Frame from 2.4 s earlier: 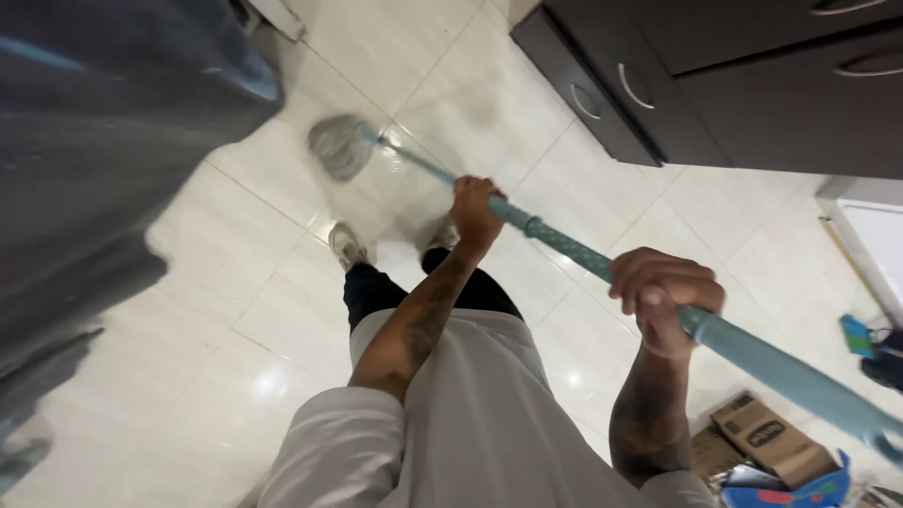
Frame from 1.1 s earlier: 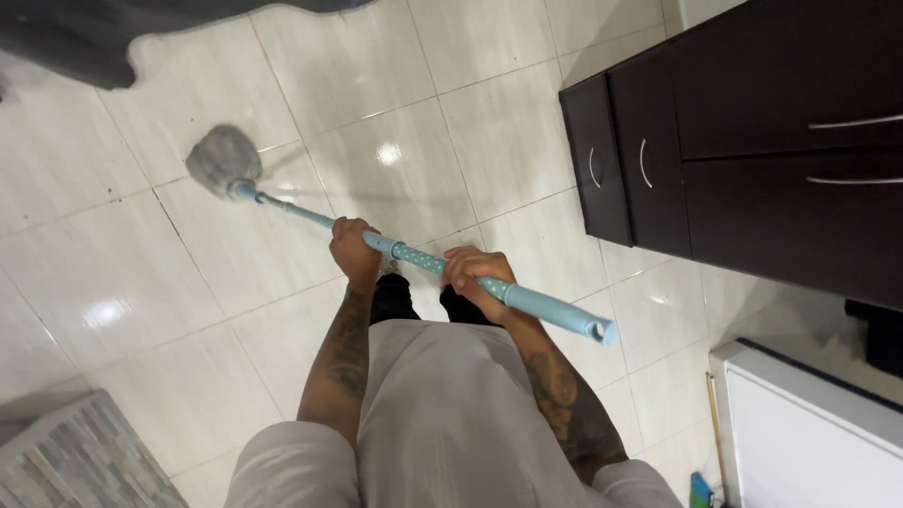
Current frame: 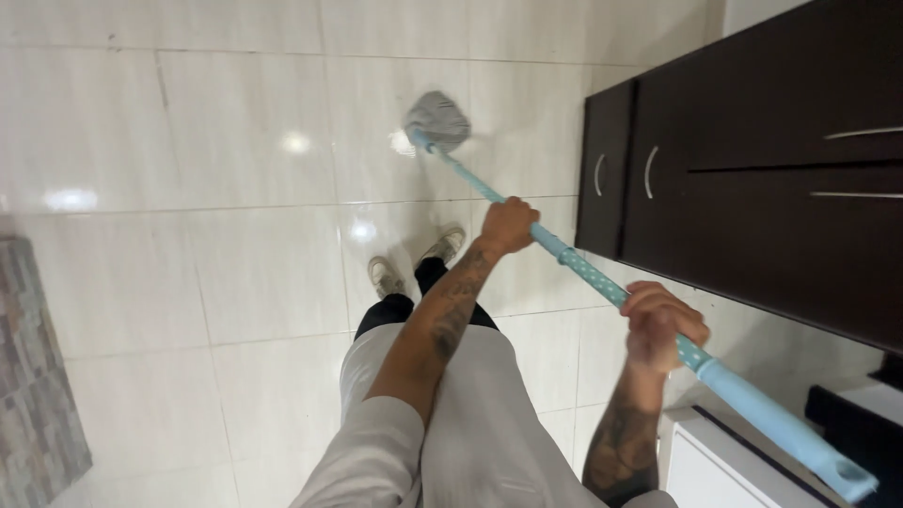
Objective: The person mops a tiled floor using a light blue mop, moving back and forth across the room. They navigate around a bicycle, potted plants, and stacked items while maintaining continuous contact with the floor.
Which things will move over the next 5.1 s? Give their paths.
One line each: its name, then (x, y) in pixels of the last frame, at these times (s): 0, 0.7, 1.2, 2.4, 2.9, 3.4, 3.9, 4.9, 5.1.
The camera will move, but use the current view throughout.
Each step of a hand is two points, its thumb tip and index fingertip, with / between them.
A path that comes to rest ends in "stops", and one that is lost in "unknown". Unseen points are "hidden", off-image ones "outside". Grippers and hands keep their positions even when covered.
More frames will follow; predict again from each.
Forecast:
light blue mop with gray head: (547, 238) (409, 259) (566, 304) (474, 353) (622, 379) (546, 403) (249, 391) (382, 470) (328, 479)
left hand: (530, 234)/(532, 227) (407, 233)/(397, 230) (564, 283)/(551, 274) (472, 311)/(463, 311) (603, 355)/(612, 347) (538, 379)/(534, 373) (261, 364)/(257, 342) (410, 413)/(413, 393) (361, 423)/(364, 412)
right hand: (665, 310)/(639, 334) (467, 330)/(473, 342) (599, 418)/(613, 440) (538, 467)/(547, 476) (670, 478)/(659, 504) outside (258, 483)/(274, 479) outside outside

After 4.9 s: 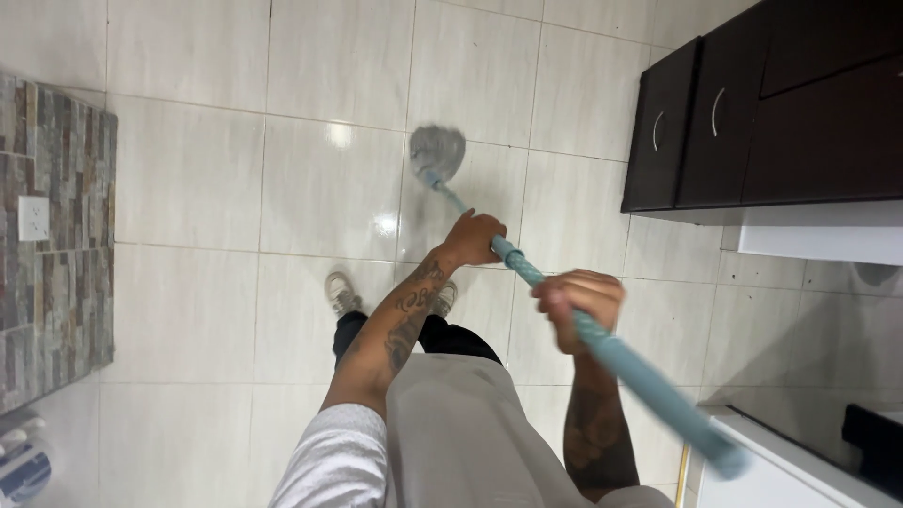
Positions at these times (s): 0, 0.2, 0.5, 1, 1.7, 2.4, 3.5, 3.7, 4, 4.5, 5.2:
light blue mop with gray head: (504, 248) (447, 254) (298, 248) (307, 266) (331, 317) (64, 315) (245, 401) (95, 388) (1, 403) (163, 449) outside
left hand: (502, 257)/(505, 240) (455, 257)/(456, 250) (324, 247)/(326, 230) (356, 239)/(342, 244) (359, 302)/(357, 301) (148, 277)/(139, 286) (271, 372)/(275, 368) (167, 352)/(163, 347) (100, 349)/(87, 354) (249, 376)/(235, 379) (276, 472)/(282, 465)
right hand: (551, 295)/(550, 323) (497, 298)/(492, 332) (277, 313)/(290, 326) (273, 344)/(291, 373) (330, 396)/(324, 413) outside/(11, 430) outside outside outside outside outside

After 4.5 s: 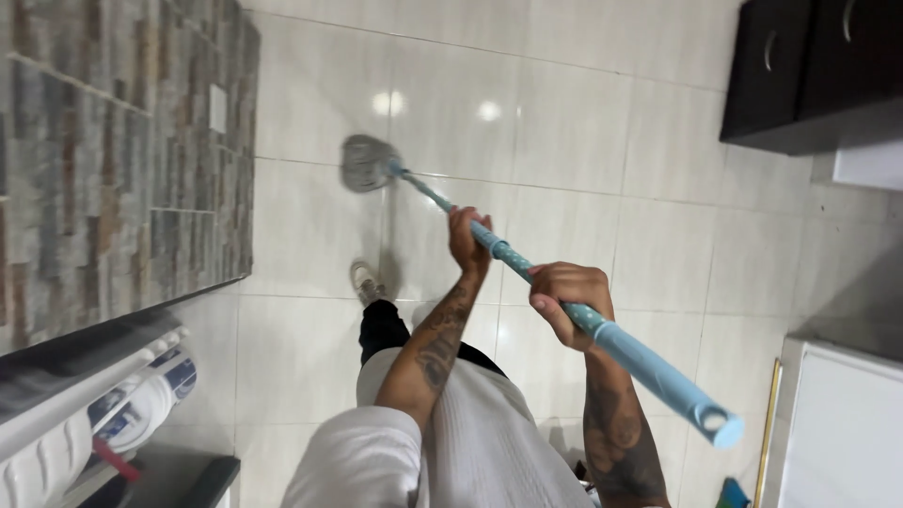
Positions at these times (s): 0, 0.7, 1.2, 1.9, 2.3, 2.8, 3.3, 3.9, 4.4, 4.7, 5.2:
light blue mop with gray head: (485, 237) (526, 314) (357, 317) (577, 386) (547, 409) (332, 407) (510, 470) outside (413, 494) outside outside
left hand: (490, 218)/(480, 220) (513, 311)/(517, 305) (371, 292)/(362, 294) (578, 363)/(567, 358) (536, 398)/(531, 386) (352, 359)/(341, 368) (515, 405)/(502, 408) (595, 491)/(597, 482) (422, 448)/(412, 448) (357, 454)/(350, 465) outside
right hand: (529, 294)/(547, 322) (607, 390)/(585, 401) (394, 383)/(400, 401) (619, 485)/(611, 505) outside outside outside outside outside outside outside

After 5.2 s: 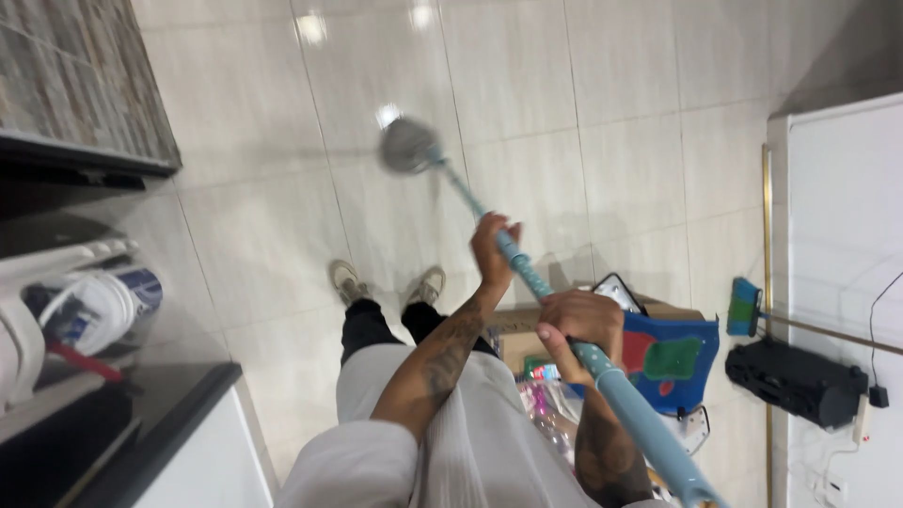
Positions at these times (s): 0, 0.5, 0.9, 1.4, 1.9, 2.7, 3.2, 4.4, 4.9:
light blue mop with gray head: (508, 247) (561, 293) (373, 319) (357, 309) (559, 303) (348, 370) (345, 366) (477, 374) (261, 378)
left hand: (520, 223)/(507, 222) (546, 294)/(551, 284) (367, 303)/(368, 299) (373, 288)/(357, 289) (564, 291)/(560, 282) (358, 339)/(354, 336) (361, 320)/(351, 328) (474, 358)/(480, 343) (300, 331)/(299, 331)
right hand: (536, 327)/(551, 352) (667, 351)/(654, 372) (420, 374)/(424, 377) (407, 374)/(419, 380) (570, 396)/(588, 416) (386, 451)/(375, 439) (380, 443)/(390, 448) (568, 451)/(555, 468) (250, 477)/(281, 476)

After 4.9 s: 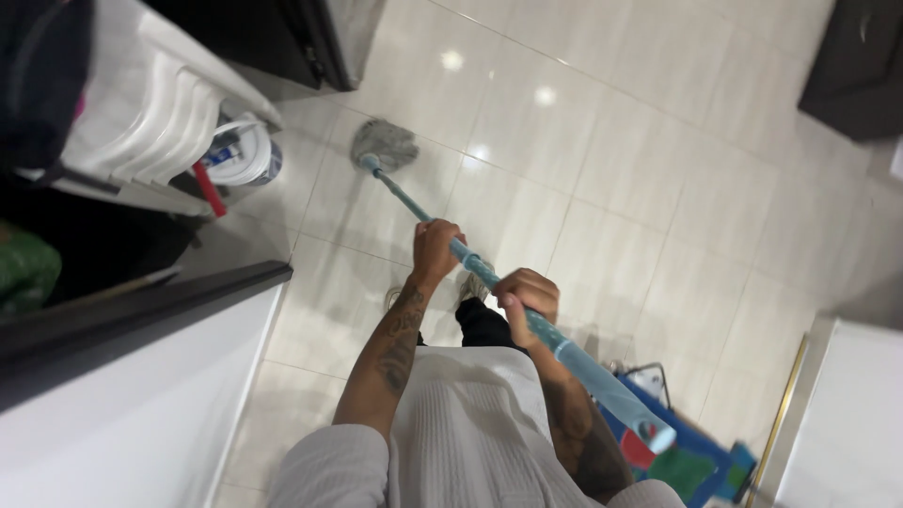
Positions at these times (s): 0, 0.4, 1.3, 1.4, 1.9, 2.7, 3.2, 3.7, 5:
light blue mop with gray head: (461, 251) (427, 216) (404, 353) (399, 374) (386, 443) (284, 463) outside (235, 433) (263, 487)
left hand: (463, 246)/(463, 245) (421, 200)/(420, 207) (407, 322)/(400, 319) (400, 339)/(392, 337) (372, 400)/(377, 407) (271, 420)/(289, 421) (279, 478)/(256, 485) (247, 368)/(256, 378) (273, 440)/(272, 455)
right hand: (504, 293)/(502, 314) (468, 218)/(485, 237) (433, 392)/(456, 376) (424, 415)/(449, 400) (427, 487)/(433, 471) outside/(319, 475) outside (214, 507)/(237, 469) outside/(275, 495)

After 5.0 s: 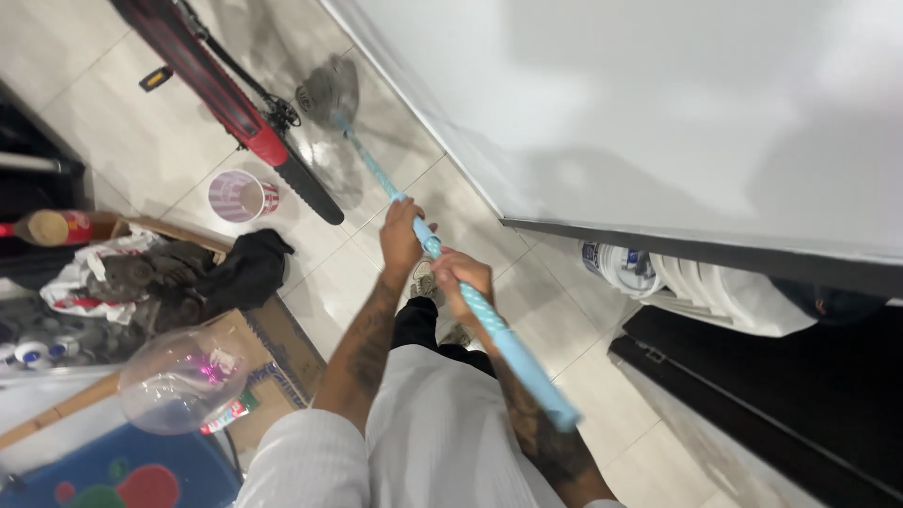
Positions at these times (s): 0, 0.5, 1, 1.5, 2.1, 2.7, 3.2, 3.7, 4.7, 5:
light blue mop with gray head: (423, 233) (433, 287) (367, 227) (441, 296) (425, 287) (417, 285) (484, 345) (424, 374) (342, 400) (336, 411)
left hand: (434, 226)/(423, 218) (440, 261)/(433, 268) (375, 221)/(370, 210) (458, 265)/(443, 274) (432, 254)/(427, 260) (408, 262)/(411, 254) (475, 326)/(472, 321) (431, 329)/(432, 337) (362, 361)/(364, 357) (363, 361)/(357, 364)
right hand: (440, 268)/(441, 290) (446, 350)/(472, 366) (367, 288)/(387, 293) (455, 355)/(486, 372) (428, 355)/(458, 378) (424, 348)/(445, 361) (549, 375)/(537, 400) (448, 435)/(470, 451) (336, 495)/(357, 502) outside

